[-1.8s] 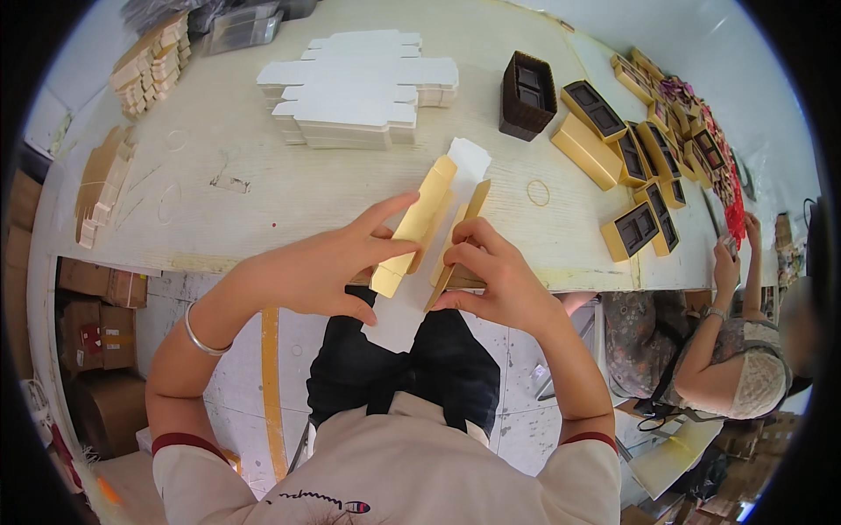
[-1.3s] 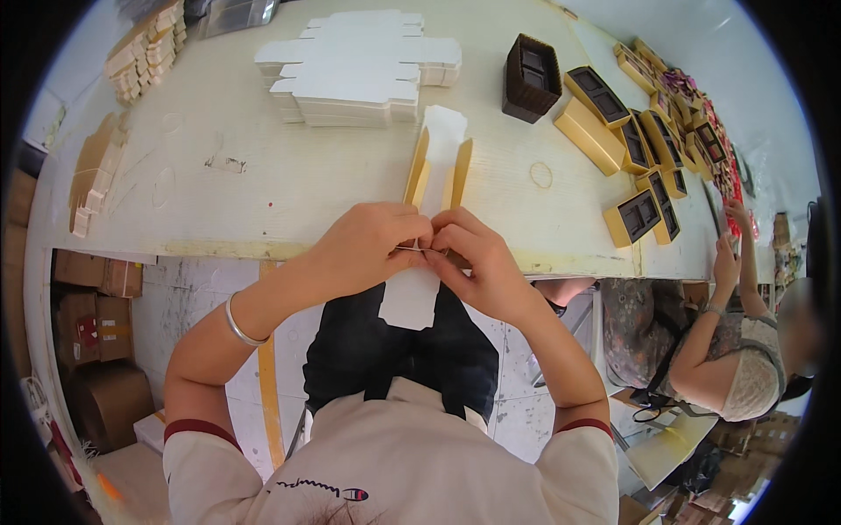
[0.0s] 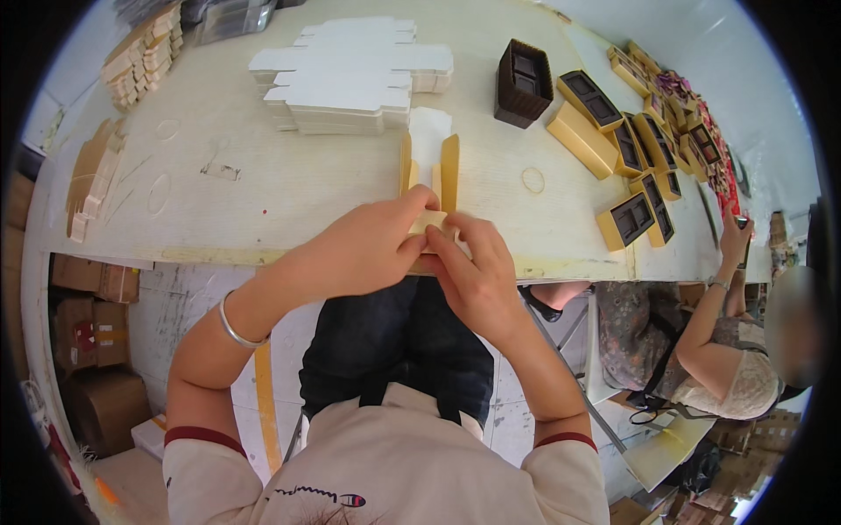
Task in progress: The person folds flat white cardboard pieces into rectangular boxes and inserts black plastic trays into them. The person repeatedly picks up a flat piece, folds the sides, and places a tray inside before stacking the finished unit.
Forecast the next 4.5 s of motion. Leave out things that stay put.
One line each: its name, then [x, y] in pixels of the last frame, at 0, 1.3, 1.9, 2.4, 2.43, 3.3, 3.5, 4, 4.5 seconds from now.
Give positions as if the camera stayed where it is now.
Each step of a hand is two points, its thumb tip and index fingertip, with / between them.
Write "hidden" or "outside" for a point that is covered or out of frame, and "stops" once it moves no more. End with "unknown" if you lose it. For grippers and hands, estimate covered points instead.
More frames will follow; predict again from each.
gold and white cardboard box: [428, 194] [425, 215] [422, 217] [416, 208] [415, 208] [418, 208] [420, 205] [414, 206] [405, 207]
left hand: [421, 240]/[426, 211] [372, 236]/[376, 226] [386, 269]/[391, 253] [410, 265]/[411, 258] [409, 265]/[409, 258] [409, 260]/[410, 248] [413, 262]/[406, 249] [420, 266]/[407, 258] [368, 219]/[416, 150]
right hand: [433, 257]/[433, 230] [469, 266]/[476, 242] [447, 275]/[450, 256] [443, 286]/[433, 247] [447, 291]/[433, 250] [430, 266]/[430, 248] [432, 261]/[429, 250] [425, 267]/[428, 252] [525, 98]/[529, 94]

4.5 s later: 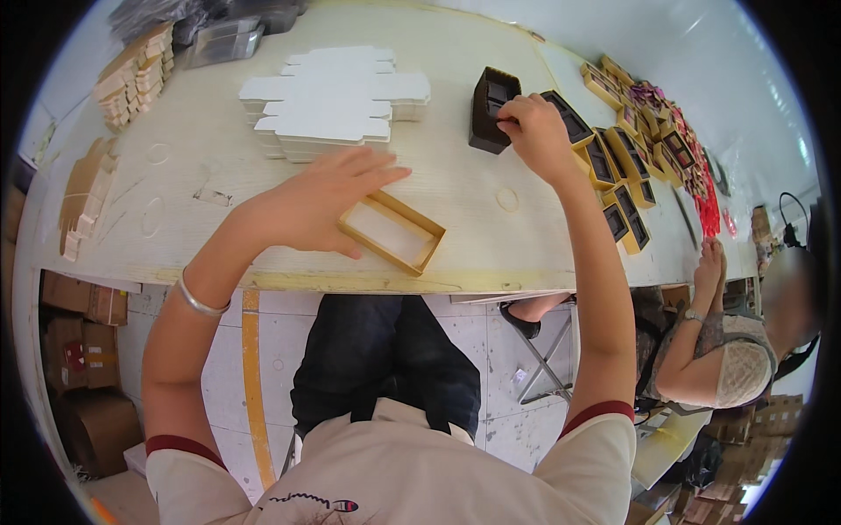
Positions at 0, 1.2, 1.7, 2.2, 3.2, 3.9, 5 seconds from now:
gold and white cardboard box: [390, 231] [397, 257] [385, 245] [375, 244] [366, 242] [607, 114] hidden
black plastic tray: [499, 98] [406, 244] [390, 234] [380, 237] [369, 233] [611, 107] hidden
gold and white cardboard box: [334, 92] [334, 92] [334, 92] [334, 92] [334, 92] [334, 92] [316, 115]
left hand: [356, 243]/[400, 177] [384, 283]/[406, 198] [384, 281]/[415, 210] [378, 295]/[406, 221] [368, 251]/[392, 212] [329, 227]/[330, 206] [315, 173]/[321, 170]
right hand: [502, 123]/[505, 118] [441, 268]/[438, 227] [427, 272]/[403, 234] [421, 282]/[383, 251] [383, 295]/[386, 248] [613, 164]/[631, 122] [495, 268]/[509, 230]

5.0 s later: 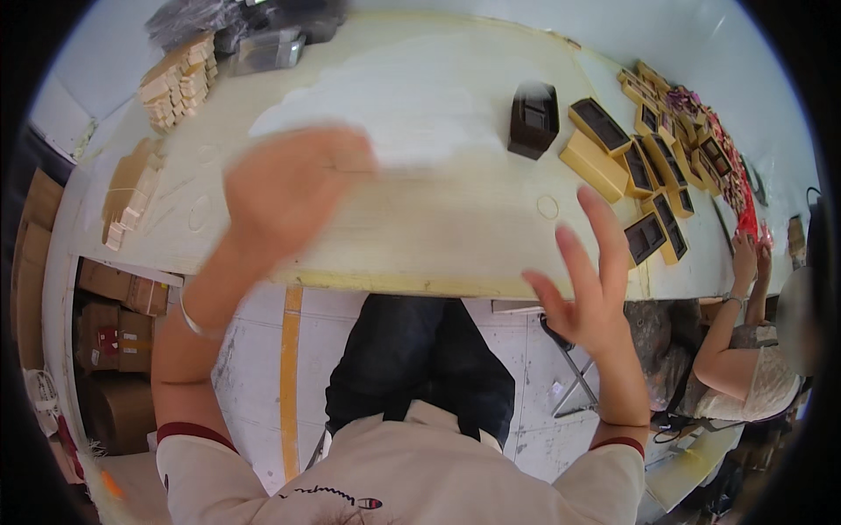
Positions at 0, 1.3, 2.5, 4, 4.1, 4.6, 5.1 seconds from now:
gold and white cardboard box: [355, 121] [419, 232] [441, 253] [454, 251] [453, 251] [456, 251] [460, 241]
left hand: [355, 175]/[361, 173] [417, 273]/[408, 260] [434, 225]/[441, 220] [434, 312]/[436, 288] [439, 302]/[437, 284] [443, 296]/[437, 287] [454, 293]/[456, 272]
right hand: [530, 271]/[542, 232] [452, 277]/[448, 270] [446, 300]/[447, 289] [442, 302]/[456, 292] [447, 304]/[457, 293] [462, 302]/[457, 290] [471, 301]/[470, 283]

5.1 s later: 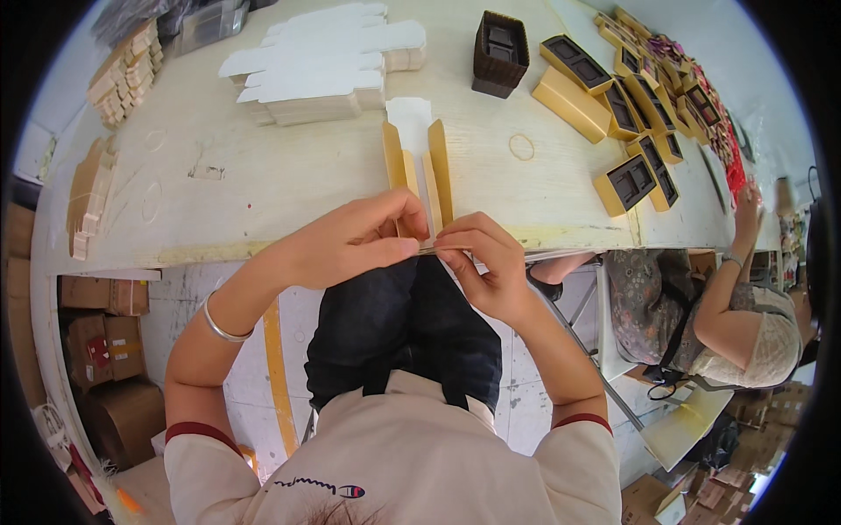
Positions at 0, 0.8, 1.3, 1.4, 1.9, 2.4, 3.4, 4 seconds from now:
left hand: [418, 250]/[419, 226] [413, 231]/[427, 198] [413, 246]/[414, 221] [409, 251]/[408, 232] [407, 248]/[400, 240] [365, 254]/[355, 227] [407, 236]/[401, 229] [407, 233]/[406, 215]
right hand: [441, 257]/[437, 237] [438, 253]/[429, 221] [439, 250]/[433, 234] [444, 251]/[444, 238] [427, 254]/[427, 240] [484, 209]/[482, 193] [430, 242]/[428, 228] [428, 236]/[429, 224]

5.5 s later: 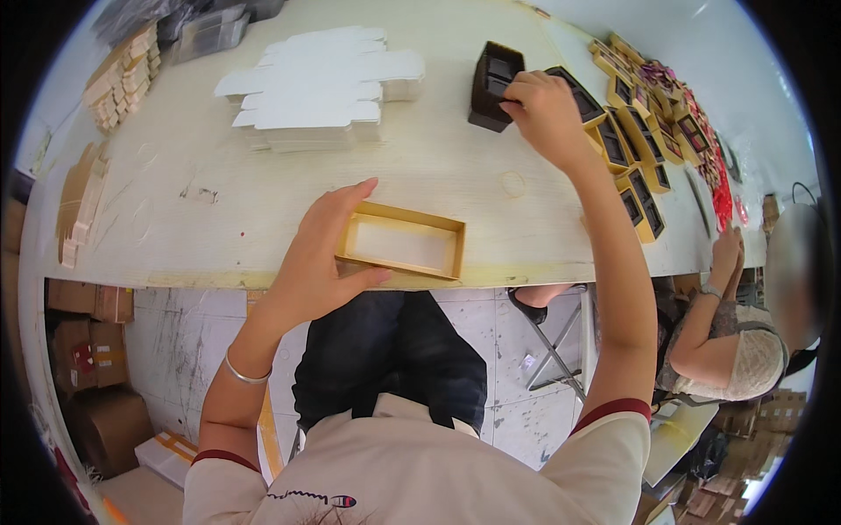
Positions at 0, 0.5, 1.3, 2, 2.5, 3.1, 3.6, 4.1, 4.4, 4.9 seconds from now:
gold and white cardboard box: [401, 240] [411, 234] [420, 255] [402, 239] [398, 242] [547, 156] hidden hidden hidden hidden
black plastic tray: [501, 74] [595, 119] [424, 247] [406, 231] [400, 236] [552, 150] hidden hidden hidden hidden
gold and white cardboard box: [319, 76] [319, 76] [319, 76] [319, 76] [319, 76] [319, 76] [310, 82] [300, 64] [394, 238] [407, 227]
left hand: [389, 274]/[375, 187] [388, 269]/[377, 188] [397, 279]/[419, 201] [394, 282]/[433, 201] [391, 294]/[421, 208] [190, 317]/[276, 218] unknown
right hand: [505, 105]/[509, 98] [609, 131]/[585, 140] [474, 266]/[475, 199] [447, 283]/[422, 239] [433, 301]/[418, 240] [559, 219]/[571, 167] [354, 138]/[346, 100] [397, 87]/[383, 73] [465, 310]/[453, 294] [444, 290]/[440, 270]

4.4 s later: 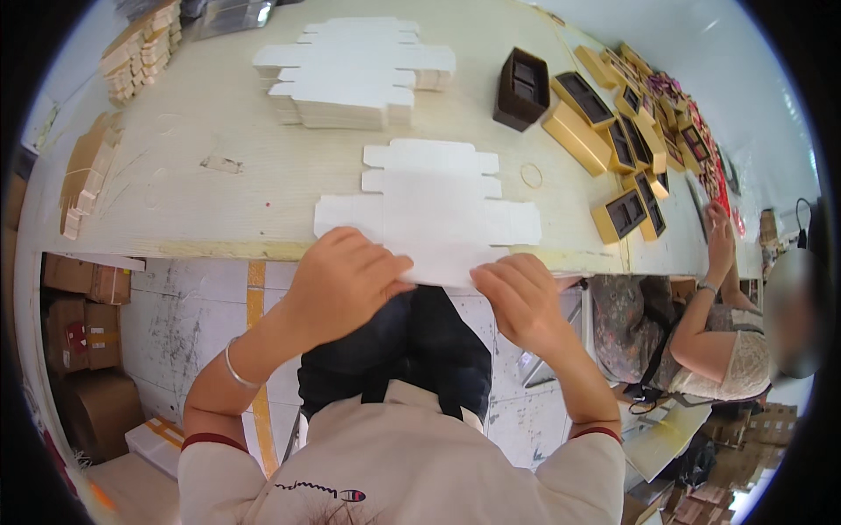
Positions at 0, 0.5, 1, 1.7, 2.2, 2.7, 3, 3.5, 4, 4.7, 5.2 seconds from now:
gold and white cardboard box: [427, 215] [434, 207] [428, 235] [414, 239] [415, 230] [431, 229] [439, 230] [437, 221] [432, 220] [441, 205] [438, 201]
left hand: [404, 283]/[412, 261] [407, 261]/[409, 249] [421, 253]/[407, 229] [410, 202]/[414, 208] [403, 264]/[390, 241] [420, 265]/[407, 239] [390, 287]/[411, 255] [434, 272]/[431, 258] [433, 275]/[428, 260] [435, 260]/[434, 233] [434, 258]/[429, 247]
right hand: [485, 291]/[477, 274] [464, 273]/[462, 253] [440, 265]/[425, 232] [442, 258]/[445, 244] [430, 252]/[434, 244] [439, 279]/[430, 247] [451, 289]/[458, 255] [451, 278]/[449, 250] [454, 293]/[437, 243] [455, 261]/[458, 245] [453, 262]/[451, 244]

